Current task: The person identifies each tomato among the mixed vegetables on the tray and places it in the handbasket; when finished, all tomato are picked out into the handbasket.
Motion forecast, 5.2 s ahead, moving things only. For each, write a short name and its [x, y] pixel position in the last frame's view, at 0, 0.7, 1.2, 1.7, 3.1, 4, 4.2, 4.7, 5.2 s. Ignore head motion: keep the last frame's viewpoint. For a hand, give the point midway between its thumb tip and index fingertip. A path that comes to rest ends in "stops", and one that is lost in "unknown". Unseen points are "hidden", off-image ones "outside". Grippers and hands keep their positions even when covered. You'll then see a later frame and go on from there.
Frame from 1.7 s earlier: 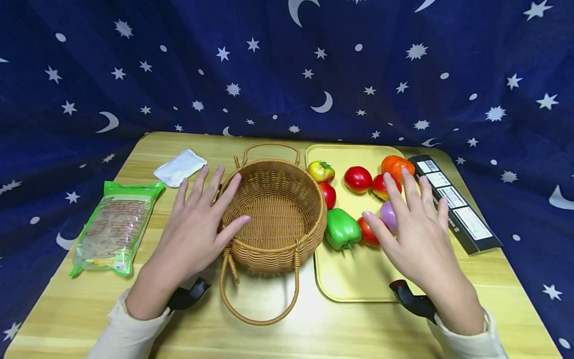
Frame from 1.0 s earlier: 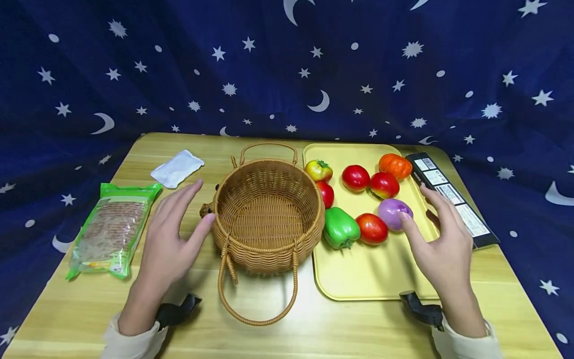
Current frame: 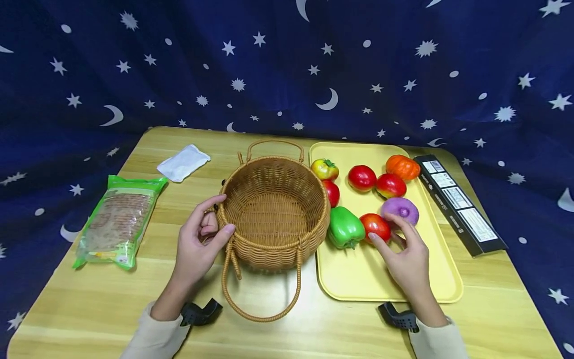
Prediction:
orange-red tomato: [375, 228] [374, 228] [374, 228] [378, 224] [348, 187] [290, 165] [278, 158] [255, 178] [251, 194]
right hand: [387, 227] [384, 229] [384, 228] [390, 224] [361, 189] [301, 161] [287, 152] [258, 173] [252, 191]

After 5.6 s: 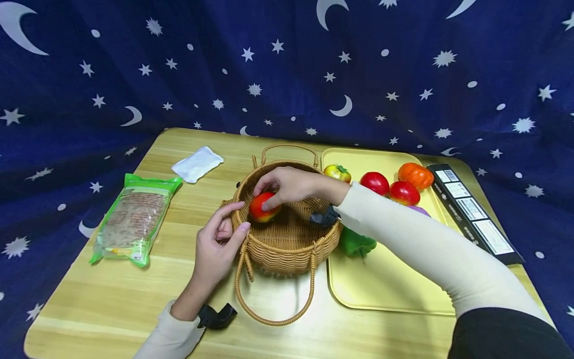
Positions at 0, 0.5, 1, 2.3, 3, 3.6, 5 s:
orange-red tomato: [265, 207] [282, 213] stops
red and yellow tomato: [404, 193] [404, 193] [404, 193] [404, 193] [409, 193] [411, 191] [413, 171]
right hand: [263, 204] [268, 190] [366, 160] [425, 181] [417, 186] [418, 185] [424, 167]

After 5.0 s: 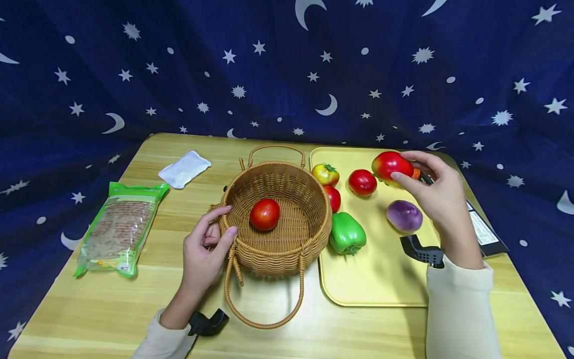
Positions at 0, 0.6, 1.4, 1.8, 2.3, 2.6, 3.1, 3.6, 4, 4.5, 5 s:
red and yellow tomato: [392, 168] [356, 157] [281, 164] [259, 184] [252, 197] [244, 199] [266, 241] stops
right hand: [407, 163] [370, 153] [284, 163] [261, 181] [253, 195] [254, 192] [311, 162] [380, 156] [385, 159] [373, 170] [369, 176]

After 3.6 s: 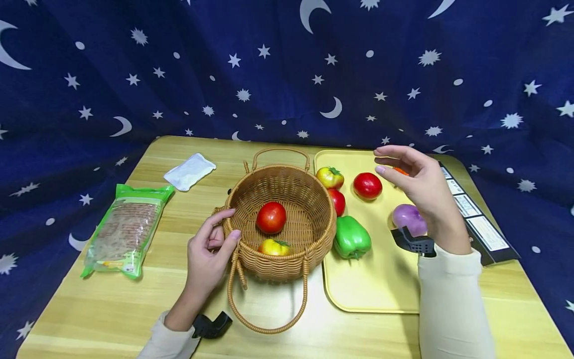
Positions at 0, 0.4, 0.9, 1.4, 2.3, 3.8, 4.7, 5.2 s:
red and yellow tomato: [367, 185] [367, 185] [367, 185] [367, 186] [370, 179] [345, 158] [281, 181] [260, 200]
right hand: [385, 160] [391, 162] [379, 173] [374, 180] [377, 172] [353, 150] [281, 175] [257, 197]

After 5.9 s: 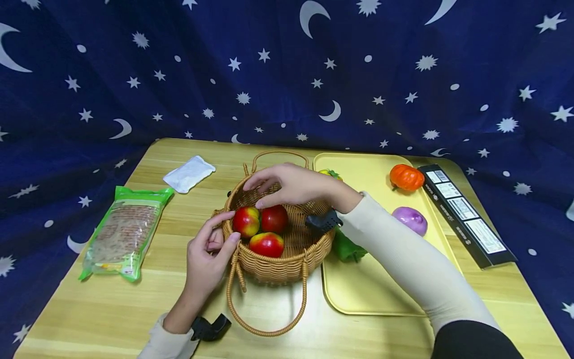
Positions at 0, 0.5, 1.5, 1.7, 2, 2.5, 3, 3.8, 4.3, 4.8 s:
red and yellow tomato: [336, 204] [336, 204] [336, 204] [336, 204] [336, 204] [336, 205] [336, 204] [342, 201] [351, 194] [356, 189]
right hand: [254, 198] [320, 166] [355, 192] [352, 195] [350, 198] [345, 202] [344, 203] [355, 197] [365, 190] [373, 184]

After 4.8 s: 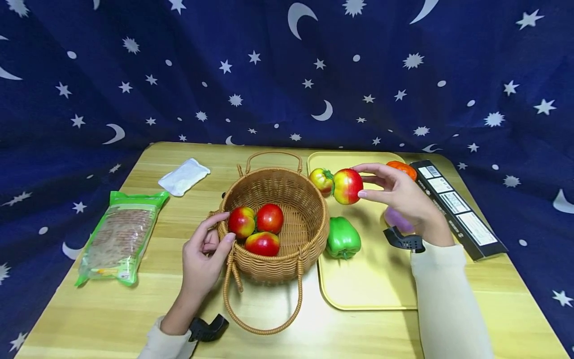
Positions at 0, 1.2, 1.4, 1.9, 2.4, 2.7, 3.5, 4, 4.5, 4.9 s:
red and yellow tomato: [347, 186] [288, 172] [278, 177] [266, 191] [273, 211] [278, 220] [298, 221] stops
right hand: [365, 181] [301, 165] [288, 169] [270, 186] [274, 208] [279, 217] [292, 182] [333, 157] [338, 163] [334, 169]

